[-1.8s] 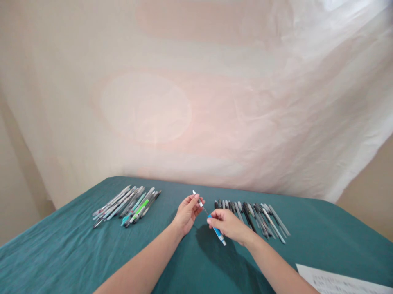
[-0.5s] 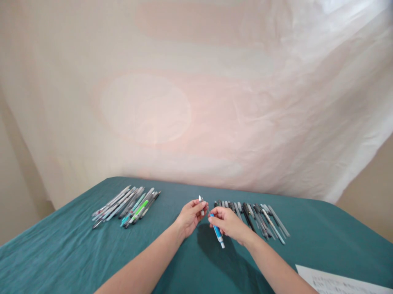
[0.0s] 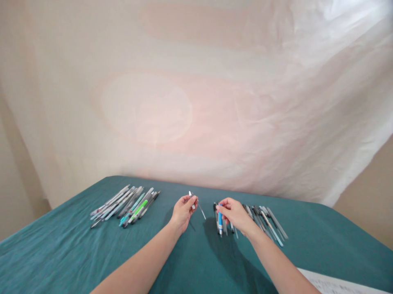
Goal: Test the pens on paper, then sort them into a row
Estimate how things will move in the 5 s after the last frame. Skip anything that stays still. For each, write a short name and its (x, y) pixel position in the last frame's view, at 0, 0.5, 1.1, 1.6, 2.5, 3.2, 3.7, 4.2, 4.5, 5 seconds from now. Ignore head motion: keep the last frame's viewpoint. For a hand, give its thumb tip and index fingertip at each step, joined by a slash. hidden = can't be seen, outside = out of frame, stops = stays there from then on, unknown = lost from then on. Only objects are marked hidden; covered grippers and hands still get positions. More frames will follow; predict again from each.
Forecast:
white pen tip section: (192, 200) (196, 200) (200, 203) (197, 200) (200, 206) (201, 206) (213, 203) stops
thin ink refill: (202, 212) (204, 220) (208, 212) (208, 211) (208, 224) stops
left hand: (196, 198)/(193, 198) (201, 201)/(197, 201) (205, 205)/(202, 204) (202, 202)/(198, 201) (205, 205)/(202, 206) (205, 205)/(203, 207) (212, 214)/(209, 207) (209, 235)/(209, 217) (210, 238)/(212, 217) (212, 235)/(214, 213)
right hand: (217, 207)/(219, 207) (213, 211)/(212, 208) (208, 215)/(208, 219) (211, 216)/(211, 213) (213, 208)/(212, 213) (213, 210)/(212, 213) (214, 200)/(212, 202) (211, 198)/(212, 199) (211, 199)/(212, 204) (218, 204)/(215, 206)

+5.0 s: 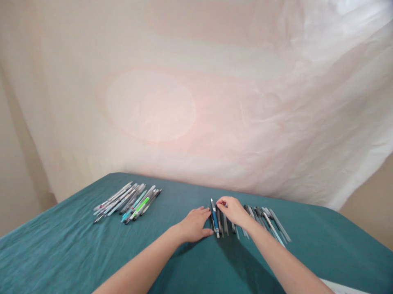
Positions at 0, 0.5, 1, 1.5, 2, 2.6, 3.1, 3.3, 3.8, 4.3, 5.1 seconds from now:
translucent gray pen barrel: hidden hidden (147, 196) (150, 192) (152, 191) (212, 221) (211, 232) (211, 232) (209, 232) (209, 232) (216, 227)
translucent pen cap: hidden hidden (153, 188) (153, 188) (160, 181) (229, 205) (229, 221) (228, 220) (225, 220) (224, 220) (229, 226)
left hand: (213, 234)/(215, 213) (197, 209)/(198, 202) (149, 195)/(148, 194) (146, 196)/(145, 194) (155, 190)/(154, 193) (219, 220)/(220, 220) (230, 220)/(228, 233) (229, 217)/(227, 231) (228, 217)/(223, 228) (227, 218)/(224, 231) (230, 221)/(228, 233)
right hand: (220, 204)/(217, 205) (213, 242)/(209, 246) (213, 246)/(208, 246) (214, 246)/(209, 246) (214, 246)/(209, 245) (234, 211)/(227, 212) (230, 214)/(223, 221) (230, 215)/(223, 217) (229, 216)/(222, 220) (228, 217)/(222, 220) (228, 218)/(226, 226)

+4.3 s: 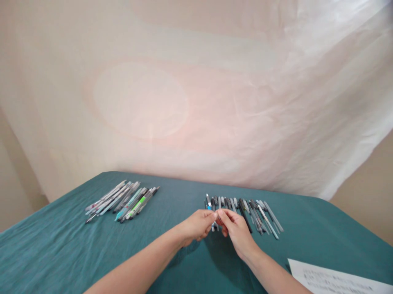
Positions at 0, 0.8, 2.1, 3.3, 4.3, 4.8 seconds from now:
translucent gray pen barrel: (202, 227) (209, 222) (188, 215) (189, 217) (194, 201) (194, 196)
translucent pen cap: (217, 215) (221, 220) (197, 195) stops
left hand: (219, 212)/(217, 225) (222, 215)/(221, 227) (191, 194)/(194, 198) (194, 195)/(196, 199) (188, 189)/(191, 185) (194, 195)/(196, 191)
right hand: (221, 211)/(215, 215) (221, 212)/(219, 220) (199, 191)/(199, 193) (206, 222)/(208, 220) (199, 211)/(194, 221) (207, 202)/(207, 215)

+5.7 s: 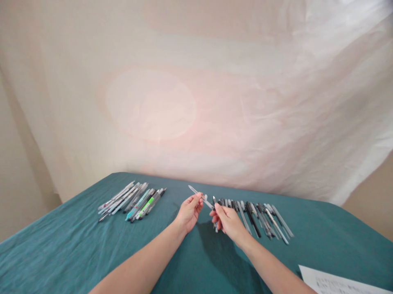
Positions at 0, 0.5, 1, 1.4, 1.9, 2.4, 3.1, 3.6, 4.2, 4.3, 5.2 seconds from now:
translucent gray pen barrel: (201, 197) (201, 198) (201, 198) (201, 198) (201, 198) (200, 198) (200, 199) (200, 199) (180, 194) (187, 194) (202, 213)
ink refill with black plug: hidden hidden hidden hidden hidden hidden hidden hidden (220, 209) (221, 204) (210, 211)
left hand: (200, 195)/(201, 195) (200, 195)/(200, 198) (200, 195)/(199, 199) (200, 195)/(199, 199) (200, 195)/(199, 199) (200, 195)/(199, 199) (199, 195)/(198, 200) (200, 195)/(198, 200) (179, 190)/(182, 194) (188, 190)/(190, 194) (208, 207)/(205, 207)
right hand: (216, 205)/(211, 216) (212, 209)/(212, 216) (211, 211)/(213, 216) (212, 211)/(213, 216) (212, 212)/(213, 216) (213, 208)/(210, 216) (212, 215)/(215, 216) (214, 213)/(212, 218) (234, 216)/(235, 223) (233, 214)/(235, 221) (211, 221)/(216, 226)

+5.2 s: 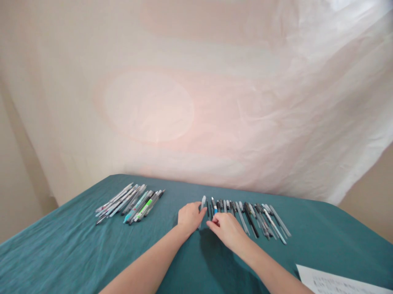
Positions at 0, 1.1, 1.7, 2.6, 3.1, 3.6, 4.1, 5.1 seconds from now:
ink refill with black plug: (209, 212) (209, 216) (209, 217) (210, 218) (211, 220) (210, 220) (210, 221) hidden
left hand: (206, 209)/(204, 208) (201, 204)/(202, 204) (200, 202)/(200, 206) (202, 208)/(202, 205) (204, 207)/(204, 209) (203, 204)/(203, 211) (201, 202)/(203, 210) (159, 195)/(161, 194)
right hand: (209, 222)/(214, 227) (211, 210)/(207, 212) (204, 200)/(200, 198) (214, 206)/(210, 205) (213, 210)/(208, 210) (213, 211)/(209, 213) (210, 211)/(207, 212) (206, 212)/(204, 214)

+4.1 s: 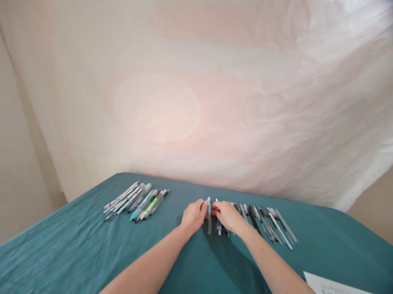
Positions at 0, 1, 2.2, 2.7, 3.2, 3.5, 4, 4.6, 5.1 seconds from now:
black-grip pen: (160, 202) (156, 206) (204, 219) stops
left hand: (207, 203)/(208, 211) (165, 194)/(166, 193) (215, 204)/(212, 207) (213, 204)/(213, 211) (211, 203)/(214, 208) stops
right hand: (215, 212)/(211, 213) (212, 212)/(209, 214) (216, 198)/(217, 204) (215, 199)/(215, 203) (216, 199)/(211, 200) (218, 195)/(212, 199) (217, 198)/(211, 197) (215, 199)/(210, 198) (214, 200)/(212, 204)

